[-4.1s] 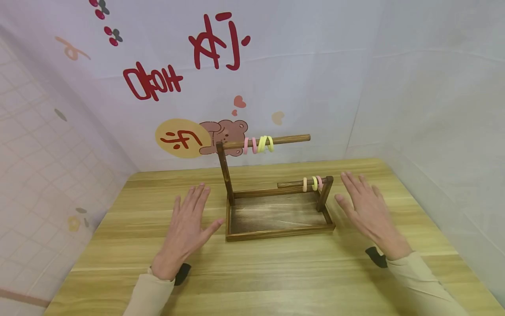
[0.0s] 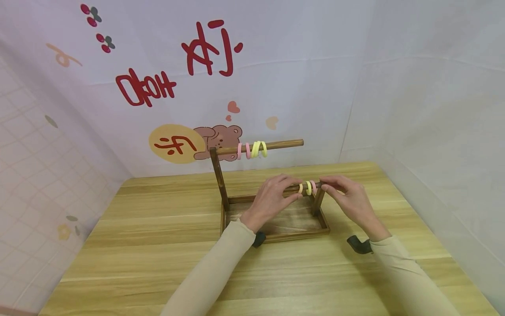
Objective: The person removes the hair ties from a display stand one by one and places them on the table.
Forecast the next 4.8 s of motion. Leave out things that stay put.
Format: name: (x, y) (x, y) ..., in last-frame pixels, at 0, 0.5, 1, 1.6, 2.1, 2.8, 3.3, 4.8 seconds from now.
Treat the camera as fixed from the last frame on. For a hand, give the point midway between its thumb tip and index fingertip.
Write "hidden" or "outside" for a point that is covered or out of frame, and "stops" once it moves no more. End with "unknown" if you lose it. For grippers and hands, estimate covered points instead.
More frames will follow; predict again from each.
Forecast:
peach hair tie: (301, 189) (299, 188) (297, 188) (294, 188) (290, 189) (284, 190) (280, 190) (226, 217)
left hand: (303, 190) (302, 190) (300, 190) (297, 190) (293, 191) (287, 192) (282, 192) (232, 219)

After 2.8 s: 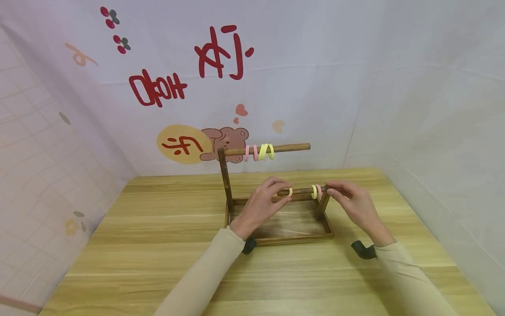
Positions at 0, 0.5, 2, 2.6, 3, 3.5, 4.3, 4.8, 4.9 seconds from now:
peach hair tie: (290, 192) (286, 193) (232, 218) (218, 233) (214, 243) (211, 255) (211, 260) stops
left hand: (293, 194) (288, 195) (237, 219) (222, 235) (219, 244) (215, 255) (216, 261) stops

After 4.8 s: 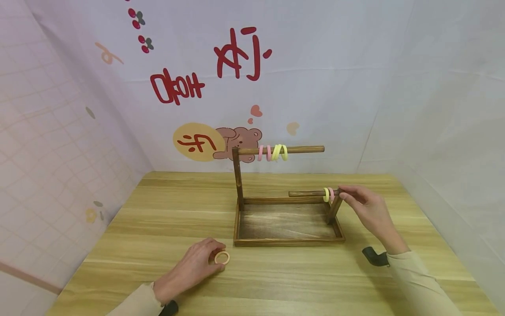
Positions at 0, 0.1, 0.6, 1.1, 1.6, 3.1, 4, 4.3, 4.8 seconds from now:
yellow hair tie: (327, 195) (327, 195) (327, 195) (327, 195) (327, 195) (326, 196) (321, 194) (319, 194) (315, 194)
left hand: (225, 259) (225, 258) (253, 249) (294, 226) (317, 208) (331, 198) (326, 196) (322, 196) (318, 196)

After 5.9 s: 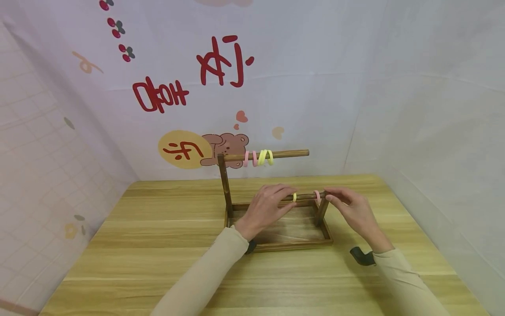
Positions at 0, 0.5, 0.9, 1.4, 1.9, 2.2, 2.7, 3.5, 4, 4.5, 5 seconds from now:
yellow hair tie: (294, 197) (290, 197) (288, 198) (284, 199) (278, 200) (273, 200) (261, 206) (245, 225) (238, 237) (233, 246) (229, 257)
left hand: (298, 199) (294, 199) (291, 199) (288, 200) (282, 201) (278, 201) (268, 207) (251, 228) (244, 239) (239, 249) (233, 261)

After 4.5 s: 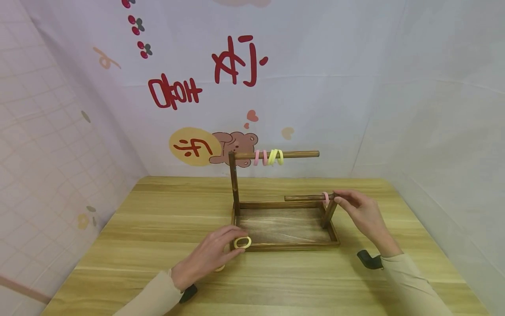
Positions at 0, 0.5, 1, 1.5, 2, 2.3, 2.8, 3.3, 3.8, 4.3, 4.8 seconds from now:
yellow hair tie: (242, 242) (238, 253) (234, 261) (234, 266) (235, 267) (237, 267) (237, 267) (237, 267) (237, 267) hidden hidden
left hand: (247, 246) (241, 258) (238, 266) (239, 270) (237, 270) (240, 270) (253, 265) (272, 252) (293, 237) (320, 225) (332, 210)

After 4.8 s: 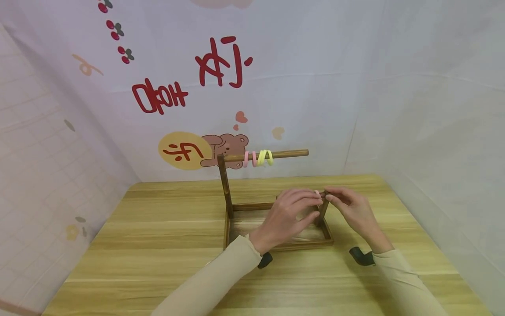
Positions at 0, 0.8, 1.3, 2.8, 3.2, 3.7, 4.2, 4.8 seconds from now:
pink hair tie: (318, 195) (319, 199) (318, 199) (318, 198) (315, 198) (312, 197) (308, 196) (305, 197)
left hand: (322, 209) (323, 200) (323, 200) (321, 198) (319, 199) (317, 198) (311, 198) (309, 199)

